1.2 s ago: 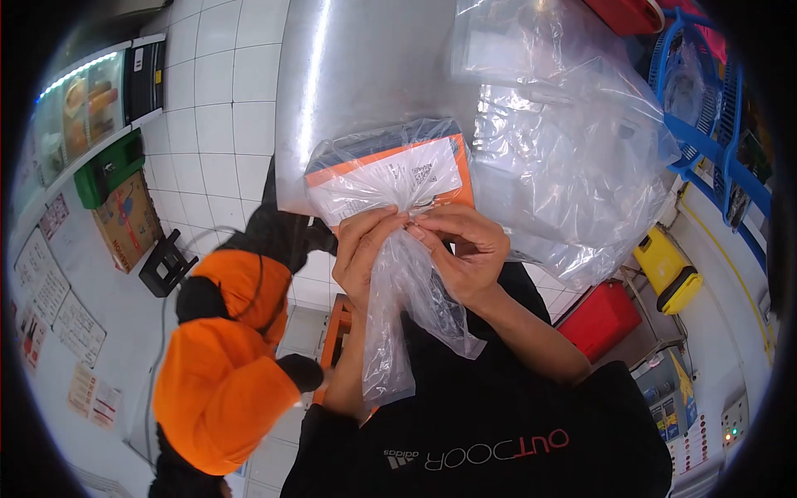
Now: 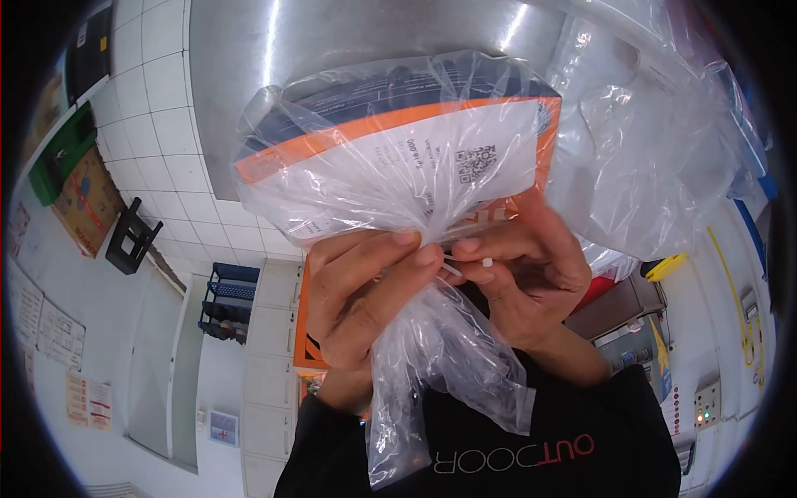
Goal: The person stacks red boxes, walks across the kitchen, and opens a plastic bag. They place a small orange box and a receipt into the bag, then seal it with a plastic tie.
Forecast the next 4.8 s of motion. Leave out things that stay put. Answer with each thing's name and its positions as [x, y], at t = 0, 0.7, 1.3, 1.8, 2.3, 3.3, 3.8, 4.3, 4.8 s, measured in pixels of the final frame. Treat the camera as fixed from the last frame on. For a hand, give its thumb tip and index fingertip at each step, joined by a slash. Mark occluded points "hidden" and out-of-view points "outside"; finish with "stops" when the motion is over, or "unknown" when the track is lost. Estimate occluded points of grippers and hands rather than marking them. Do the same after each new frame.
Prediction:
clear plastic bag with orange box and receipt: [405, 181] [412, 185] [401, 181] [407, 172] [404, 174] [404, 177] [395, 173] [391, 189] [469, 269]
white plastic zip tie: [463, 263] [453, 241] [442, 274] [443, 262] [462, 277] hidden hidden hidden hidden
left hand: [450, 281]/[443, 253] [418, 273]/[396, 246] [416, 277]/[378, 277] [451, 295]/[428, 269] [454, 294]/[453, 276] [440, 293]/[441, 262] [442, 293]/[432, 254] [438, 271]/[410, 234] [362, 338]/[312, 322]
right hand: [461, 278]/[506, 199] [481, 259]/[498, 214] [473, 295]/[475, 269] [453, 285]/[473, 247] [457, 295]/[547, 224] [467, 275]/[463, 263] [474, 248]/[469, 234] [459, 167]/[462, 154] [400, 321]/[346, 347]

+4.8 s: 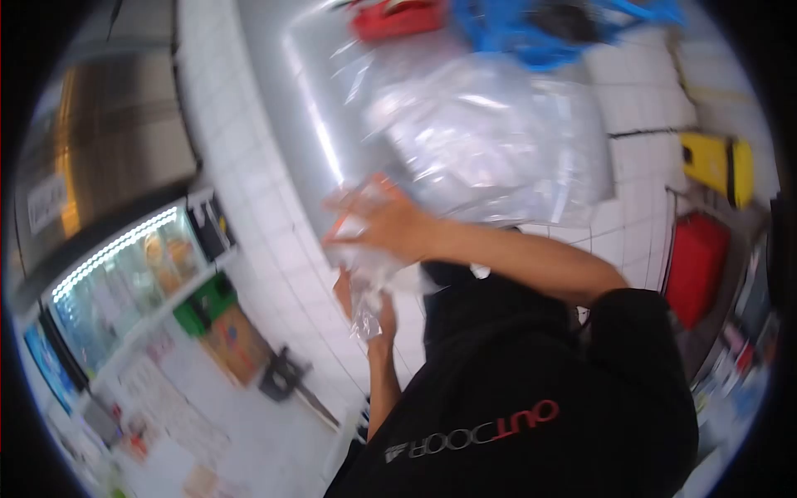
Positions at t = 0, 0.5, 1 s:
clear plastic bag with orange box and receipt: [370, 227] [478, 302] [456, 463]
left hand: [379, 287]/[349, 269] [433, 264]/[434, 235] [500, 333]/[511, 310]
right hand: [372, 258]/[332, 237] [459, 317]/[467, 294] [451, 478]/[454, 467]

